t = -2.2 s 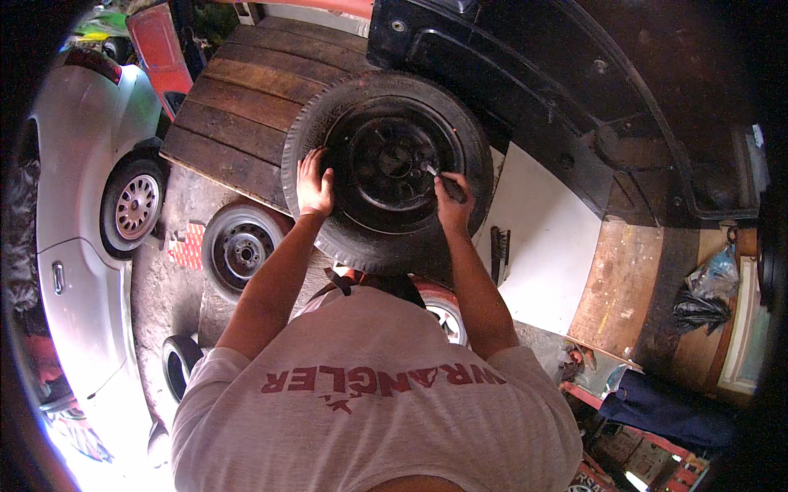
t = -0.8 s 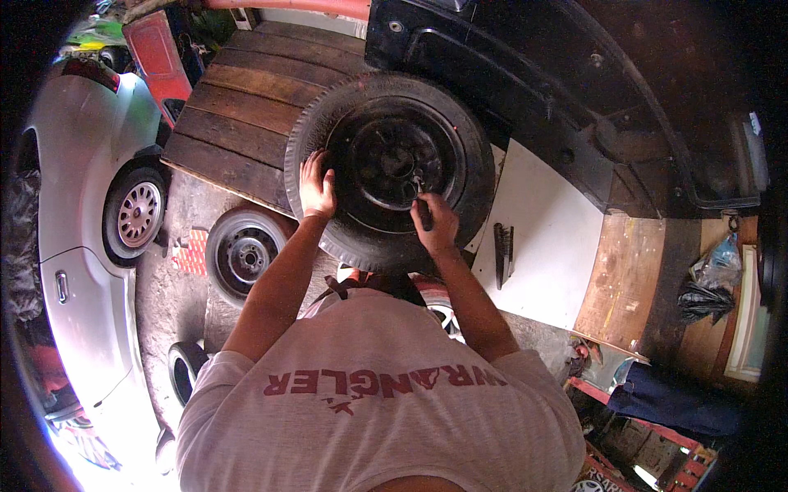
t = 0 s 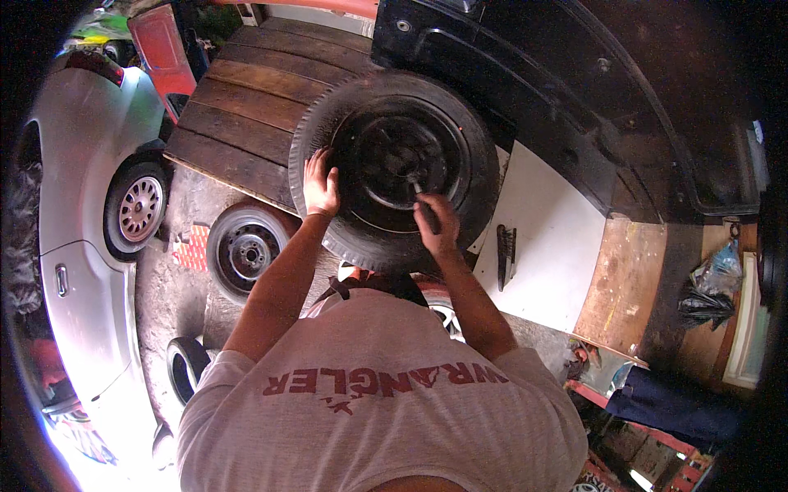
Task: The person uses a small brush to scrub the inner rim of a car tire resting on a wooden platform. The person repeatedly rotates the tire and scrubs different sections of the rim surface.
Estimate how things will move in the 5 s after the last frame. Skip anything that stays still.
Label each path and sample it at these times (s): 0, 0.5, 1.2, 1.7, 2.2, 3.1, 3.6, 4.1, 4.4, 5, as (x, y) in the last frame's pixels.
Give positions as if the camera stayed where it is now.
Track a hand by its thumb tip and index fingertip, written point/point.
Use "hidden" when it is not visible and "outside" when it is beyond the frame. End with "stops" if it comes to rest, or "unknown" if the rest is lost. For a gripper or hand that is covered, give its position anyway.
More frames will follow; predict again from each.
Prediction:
small black-handled brush: (425, 208) (410, 222) (418, 216) (413, 214) (420, 211) (429, 207) (463, 193) (429, 197) (413, 207) (413, 181)
right hand: (417, 207)/(423, 197) (402, 223)/(404, 211) (411, 221)/(412, 209) (405, 214)/(409, 203) (411, 212)/(415, 205) (423, 204)/(426, 205) (456, 187)/(461, 187) (418, 195)/(424, 186) (406, 203)/(409, 194) (402, 179)/(408, 174)

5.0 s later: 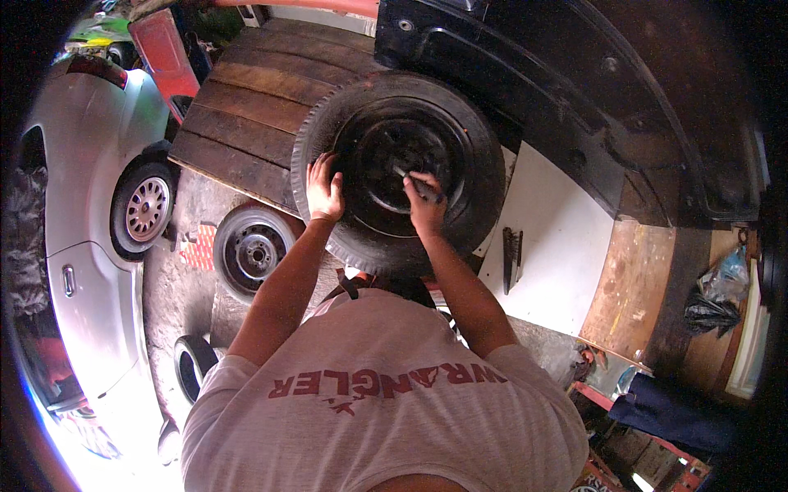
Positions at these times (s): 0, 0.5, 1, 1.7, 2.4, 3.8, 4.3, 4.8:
small black-handled brush: (417, 184) (416, 179) (385, 121) (426, 176) (417, 170) (424, 172) (413, 165) (409, 164)
left hand: (339, 173)/(334, 154) (342, 173)/(335, 155) (340, 174)/(334, 156) (334, 175)/(325, 155) (310, 165)/(299, 150) stops
right hand: (405, 182)/(411, 177) (398, 179)/(406, 176) (373, 131)/(387, 125) (415, 182)/(415, 169) (408, 172)/(408, 160) (413, 168)/(416, 167) (400, 161)/(404, 158) (401, 164)/(405, 155)

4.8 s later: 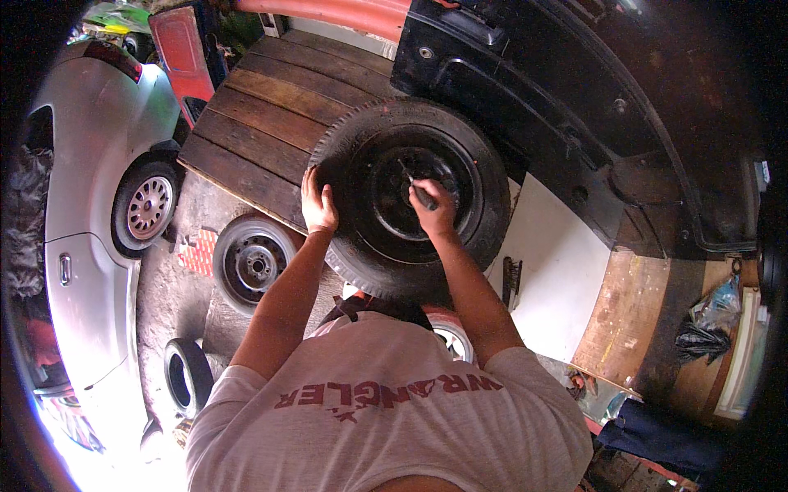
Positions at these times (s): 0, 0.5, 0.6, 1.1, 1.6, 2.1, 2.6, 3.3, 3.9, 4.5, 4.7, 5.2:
small black-handled brush: (420, 192) (406, 209) (409, 213) (398, 218) (410, 198) (407, 211) (422, 194) (414, 192) (407, 199) (399, 210) (426, 203) (431, 205)
right hand: (411, 191)/(417, 183) (402, 208)/(403, 200) (401, 211)/(401, 202) (393, 218)/(390, 203) (406, 200)/(405, 186) (403, 215)/(401, 197) (417, 198)/(412, 183) (407, 197)/(404, 183) (399, 198)/(399, 186) (392, 208)/(392, 197) (414, 201)/(413, 191) (418, 203)/(420, 194)

